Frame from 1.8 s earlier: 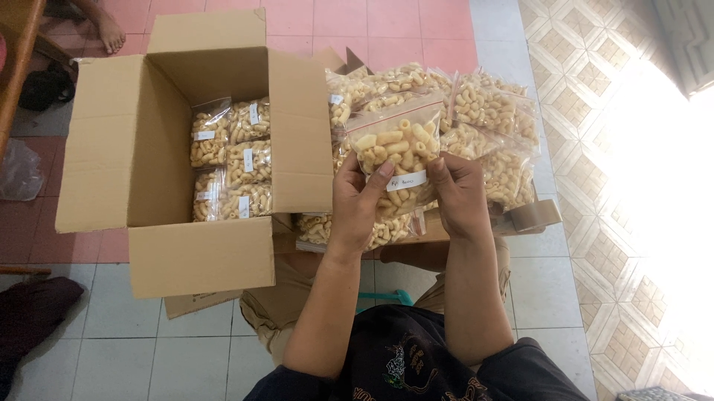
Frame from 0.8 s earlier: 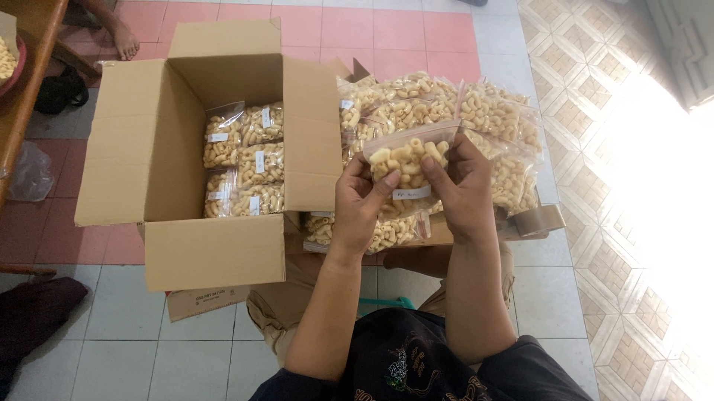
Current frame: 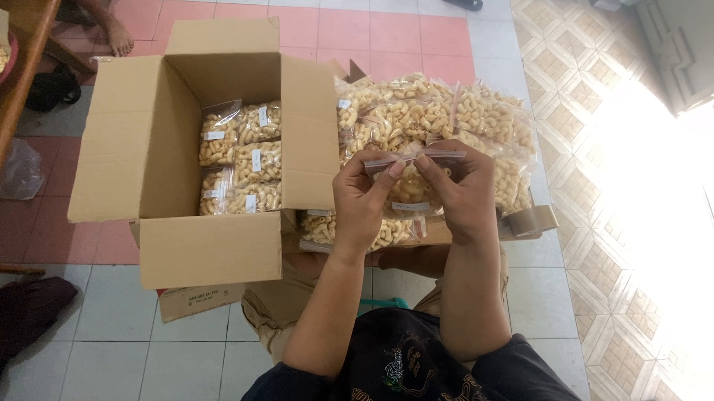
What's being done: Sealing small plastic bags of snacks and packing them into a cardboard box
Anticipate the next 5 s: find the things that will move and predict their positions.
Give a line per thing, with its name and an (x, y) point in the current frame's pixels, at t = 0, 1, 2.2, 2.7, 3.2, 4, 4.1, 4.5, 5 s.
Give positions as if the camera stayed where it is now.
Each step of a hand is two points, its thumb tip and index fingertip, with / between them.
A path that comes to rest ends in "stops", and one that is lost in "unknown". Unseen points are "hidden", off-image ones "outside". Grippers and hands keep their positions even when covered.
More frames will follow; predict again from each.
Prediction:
clear zip bag of snacks with white label: (413, 184) (420, 174) (204, 134) (198, 162) (219, 190) stops
left hand: (403, 169)/(397, 165) (417, 197)/(407, 168) (196, 164)/(168, 132) (181, 177)/(148, 139) (227, 218)/(229, 196) (233, 218)/(226, 206) (234, 216)/(226, 205) (239, 218)/(231, 202) (233, 212)/(226, 205)
right hand: (416, 161)/(419, 159) (473, 132)/(454, 137) (226, 138)/(228, 63) (207, 159)/(198, 150) (241, 196)/(233, 181) (247, 197)/(238, 179) (249, 197)/(239, 179) (251, 196)/(243, 177) (249, 200)/(232, 186)

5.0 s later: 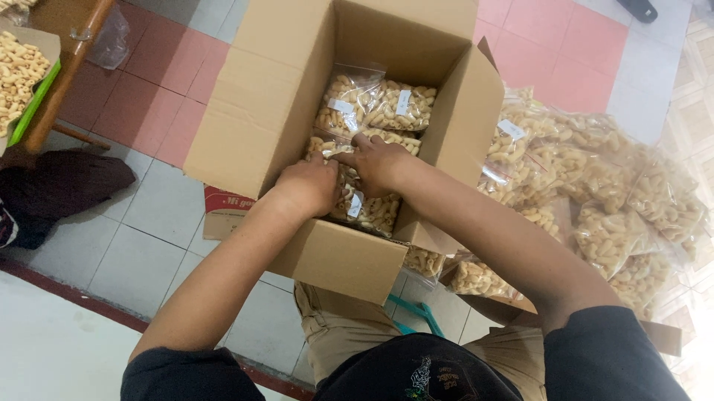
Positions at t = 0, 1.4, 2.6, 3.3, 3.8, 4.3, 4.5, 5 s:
clear zip bag of snacks with white label: (324, 157) (322, 153) hidden (337, 183) stops
clear zip bag of snacks with white label: (608, 237) (608, 237) (608, 237) (608, 237) (608, 237) (620, 239) (621, 242) (615, 263)
left hand: (336, 189)/(325, 174) (327, 185)/(322, 172) (362, 163)/(346, 143) (555, 294)/(539, 270) (575, 332)/(568, 310) (575, 358)/(559, 334) (560, 354)/(544, 333) (544, 267)/(562, 275)
right hand: (360, 185)/(343, 159) (361, 182)/(342, 159) (371, 148)/(367, 144) (672, 249)/(675, 242) (675, 295)/(680, 288) (587, 260)/(621, 244) (600, 258)/(620, 248) (607, 292)/(631, 282)

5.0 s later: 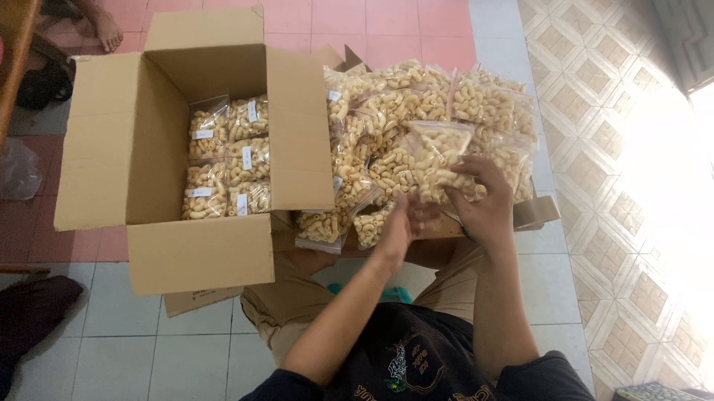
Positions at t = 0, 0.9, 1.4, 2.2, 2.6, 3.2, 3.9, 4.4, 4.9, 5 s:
clear zip bag of snacks with white label: (443, 163) (404, 187) (403, 199) (405, 205) (396, 205) (397, 213) (386, 208) (379, 197) (405, 193) (402, 196)
left hand: (400, 191)/(431, 194) (400, 195)/(393, 176) (390, 195)/(386, 187) (396, 191)/(393, 186) (379, 187)/(383, 188) (387, 194)/(385, 183) (363, 180)/(376, 184) (385, 186)/(385, 166) (387, 193)/(383, 186) (395, 199)/(361, 162)
right hand: (445, 187)/(453, 170) (412, 186)/(413, 175) (407, 184)/(412, 178) (402, 186)/(407, 187) (408, 186)/(414, 189) (412, 179)/(417, 178) (447, 164)/(439, 174) (383, 205)/(385, 169) (427, 182)/(411, 179) (427, 186)/(408, 185)

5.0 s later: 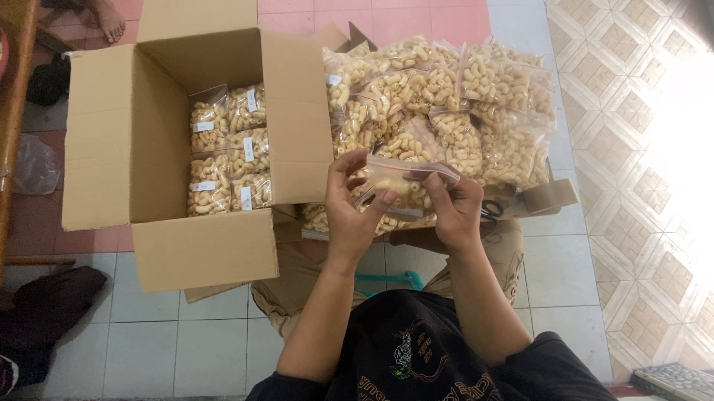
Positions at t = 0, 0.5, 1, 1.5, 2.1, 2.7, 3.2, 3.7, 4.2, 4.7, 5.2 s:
clear zip bag of snacks with white label: (406, 187) (406, 202) (404, 202) (406, 203) (405, 201) (399, 207) (400, 205) (400, 206) (402, 203) stops
left hand: (398, 192)/(362, 154) (401, 189)/(399, 185) (393, 187)/(390, 187) (374, 183)/(390, 184) (374, 187)/(380, 172) (395, 189)/(398, 189) (401, 192)/(396, 193) (402, 193)/(397, 195) (398, 188)/(398, 189) (392, 186)/(389, 187) (372, 185)/(391, 184)
right hand: (432, 176)/(412, 176) (408, 185)/(411, 179) (411, 188)/(419, 191) (437, 175)/(434, 176) (437, 171)/(444, 174) (401, 191)/(405, 188) (407, 183)/(412, 189) (405, 189)/(408, 193) (409, 183)/(417, 188) (419, 181)/(429, 180) (444, 170)/(442, 176)

